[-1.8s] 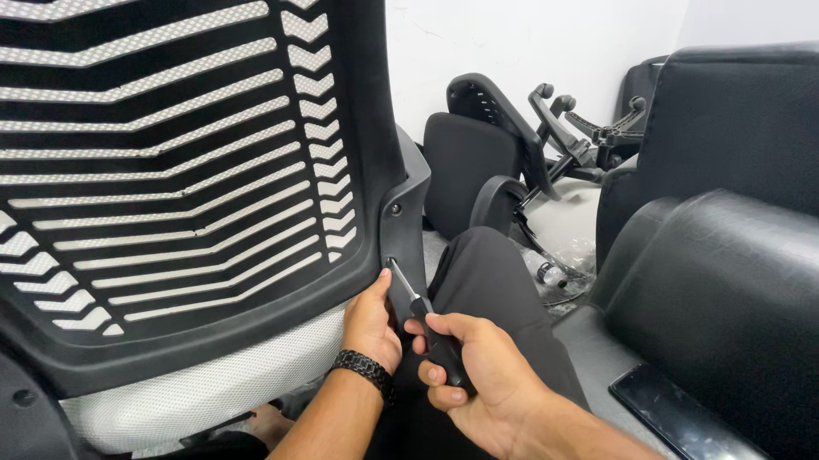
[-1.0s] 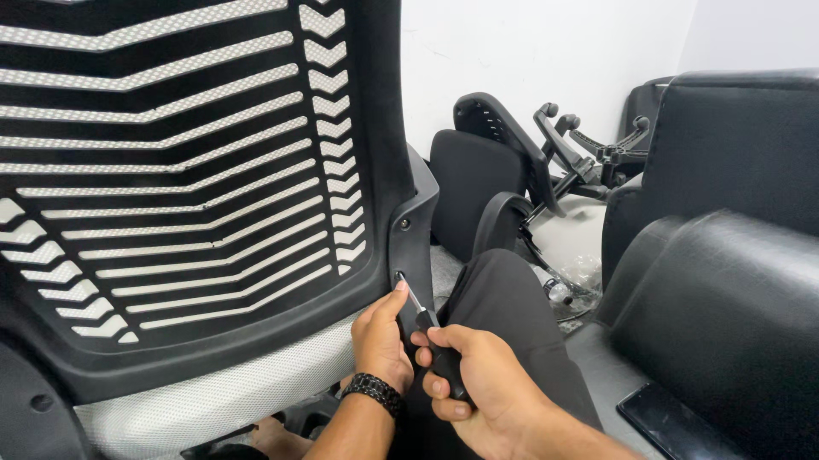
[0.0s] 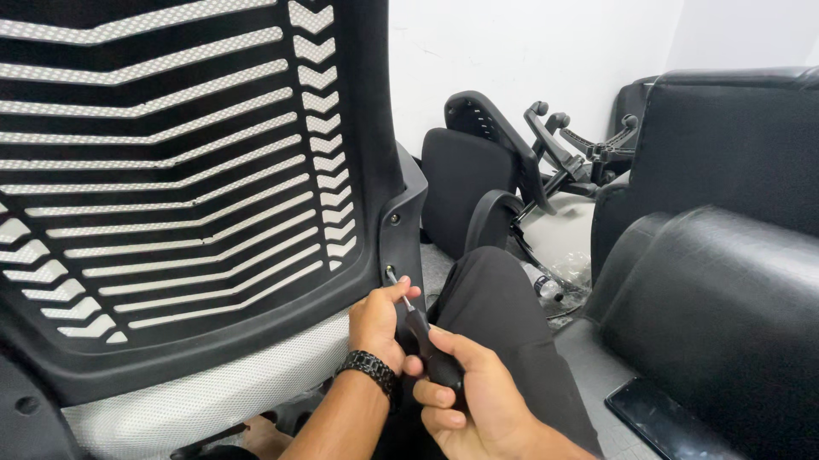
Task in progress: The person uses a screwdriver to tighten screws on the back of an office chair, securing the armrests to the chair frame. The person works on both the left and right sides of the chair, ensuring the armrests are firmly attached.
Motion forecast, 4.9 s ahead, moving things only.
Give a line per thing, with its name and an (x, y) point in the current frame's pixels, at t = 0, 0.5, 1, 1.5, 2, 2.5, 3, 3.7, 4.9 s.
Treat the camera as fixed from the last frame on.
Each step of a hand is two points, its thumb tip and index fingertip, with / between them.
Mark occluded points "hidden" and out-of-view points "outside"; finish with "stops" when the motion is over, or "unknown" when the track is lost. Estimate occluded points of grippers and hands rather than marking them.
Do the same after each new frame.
black-handled screwdriver: (424, 335) (430, 328) (431, 325) (440, 329) (427, 325) (435, 317) (434, 329) (440, 328) (429, 326)
left hand: (406, 276)/(412, 288) (409, 278)/(412, 287) (410, 274)/(412, 281) (408, 273)/(408, 279) (405, 271)/(403, 281) (408, 270)/(409, 278) (402, 271)/(409, 276) (398, 269)/(407, 272) (394, 270)/(401, 274)
right hand: (432, 328)/(417, 345) (423, 347)/(435, 317) (438, 353)/(447, 312) (447, 314)/(422, 344) (429, 353)/(438, 313) (435, 335)/(437, 307) (446, 335)/(430, 322) (453, 331)/(442, 308) (431, 346)/(430, 324)

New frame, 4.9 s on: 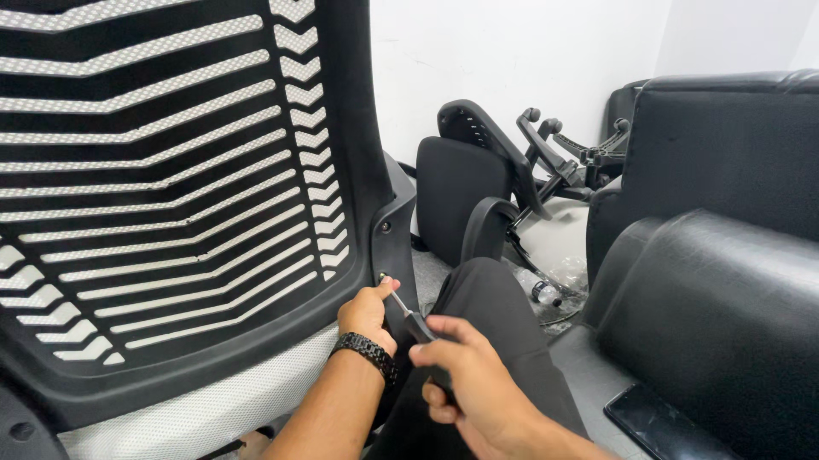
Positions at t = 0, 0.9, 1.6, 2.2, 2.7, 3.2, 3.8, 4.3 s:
black-handled screwdriver: (421, 332) (427, 317) (425, 308) (425, 314) (431, 312) (429, 302) (426, 316) (427, 308)
left hand: (386, 276)/(393, 279) (372, 275)/(380, 282) (377, 274)/(374, 274) stops
right hand: (423, 353)/(422, 330) (421, 336)/(416, 316) (427, 317)/(419, 320) (433, 335)/(428, 301) (441, 343)/(434, 291) (445, 314)/(440, 299) (434, 339)/(441, 310) (446, 322)/(436, 303)

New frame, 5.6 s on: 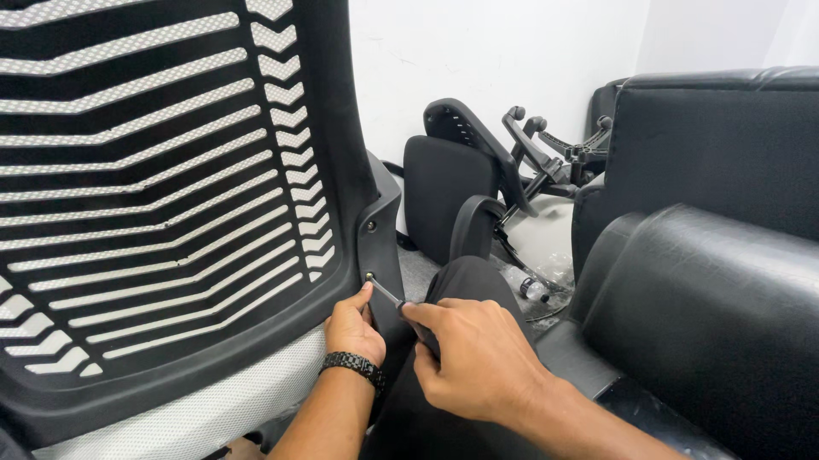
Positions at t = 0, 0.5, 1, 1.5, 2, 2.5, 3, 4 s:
right hand: (428, 353)/(413, 310) (423, 352)/(408, 312) (399, 362)/(405, 310) (433, 369)/(435, 349) (417, 377)/(412, 324) (429, 341)/(422, 360) (428, 352)/(434, 352) (422, 335)/(425, 320)

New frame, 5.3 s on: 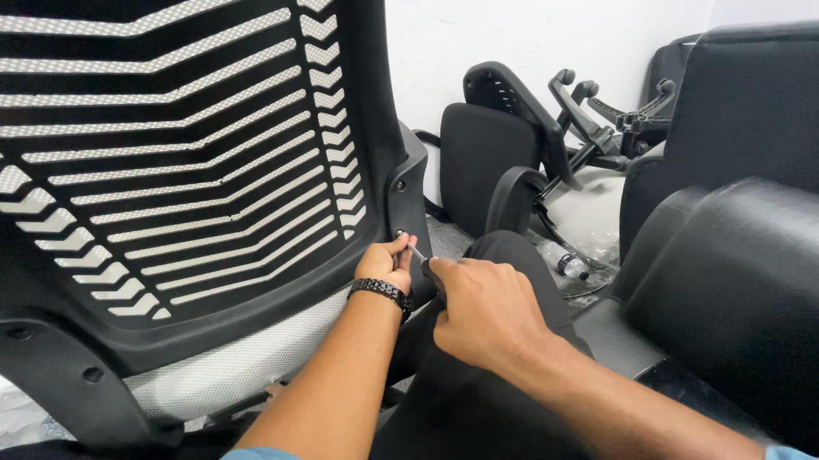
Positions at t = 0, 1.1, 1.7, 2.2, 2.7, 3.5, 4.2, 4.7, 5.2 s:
black-handled screwdriver: (429, 271) (437, 270) (440, 267) (444, 280) (435, 277) (432, 279) (430, 288) (431, 279) (438, 275)
right hand: (456, 309)/(440, 267) (451, 303)/(451, 264) (445, 298)/(443, 271) (457, 283)/(446, 290) (438, 298)/(435, 274) (431, 289)/(429, 295) (439, 306)/(431, 302) (438, 301)/(429, 286) (439, 304)/(442, 269)

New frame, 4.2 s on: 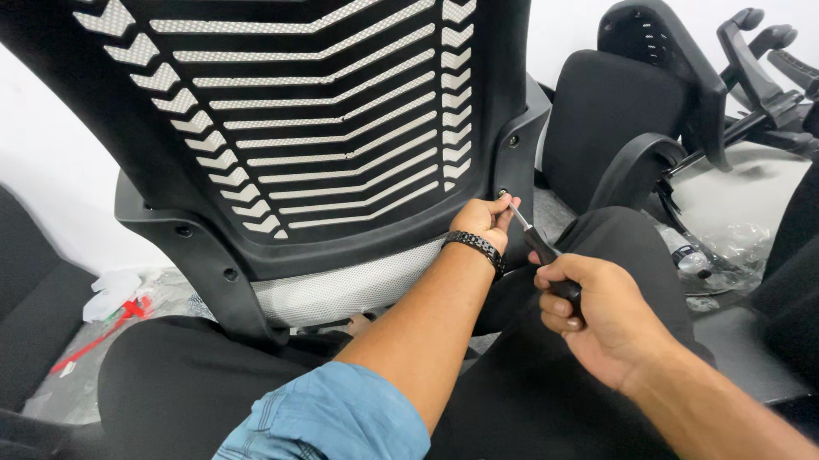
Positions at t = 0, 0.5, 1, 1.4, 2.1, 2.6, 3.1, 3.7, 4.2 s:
black-handled screwdriver: (541, 249) (543, 240) (550, 236) (546, 236) (556, 240) (557, 236) (559, 238) (562, 228) (559, 238)
right hand: (549, 269)/(539, 264) (549, 264)/(535, 247) (548, 268)/(554, 231) (567, 281)/(566, 240) (575, 276)/(569, 259) (558, 259)/(552, 235) (571, 255)/(556, 230) (572, 244)/(559, 213) (577, 277)/(567, 228)

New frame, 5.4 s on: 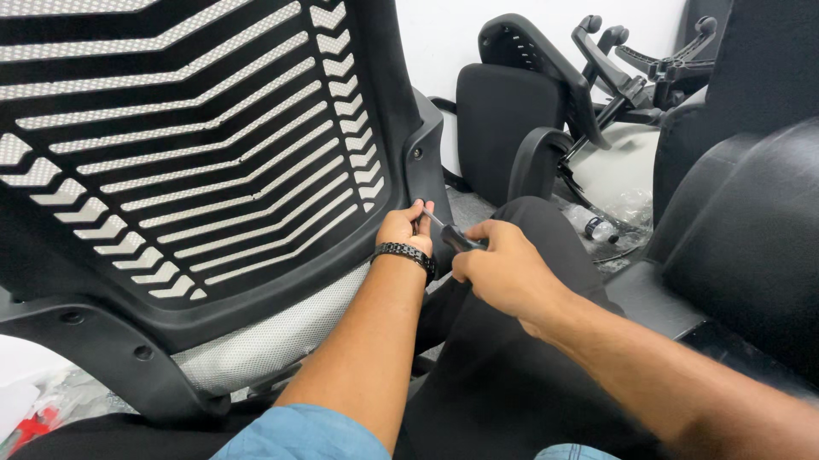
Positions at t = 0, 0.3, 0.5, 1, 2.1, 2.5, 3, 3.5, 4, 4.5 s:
right hand: (461, 271)/(463, 245) (470, 272)/(467, 244) (456, 257)/(457, 231) (451, 287)/(451, 230) (480, 264)/(466, 221) (470, 254)/(466, 244) (475, 248)/(485, 240) (484, 241)/(478, 251) (459, 261)/(455, 227) (453, 273)/(455, 219)

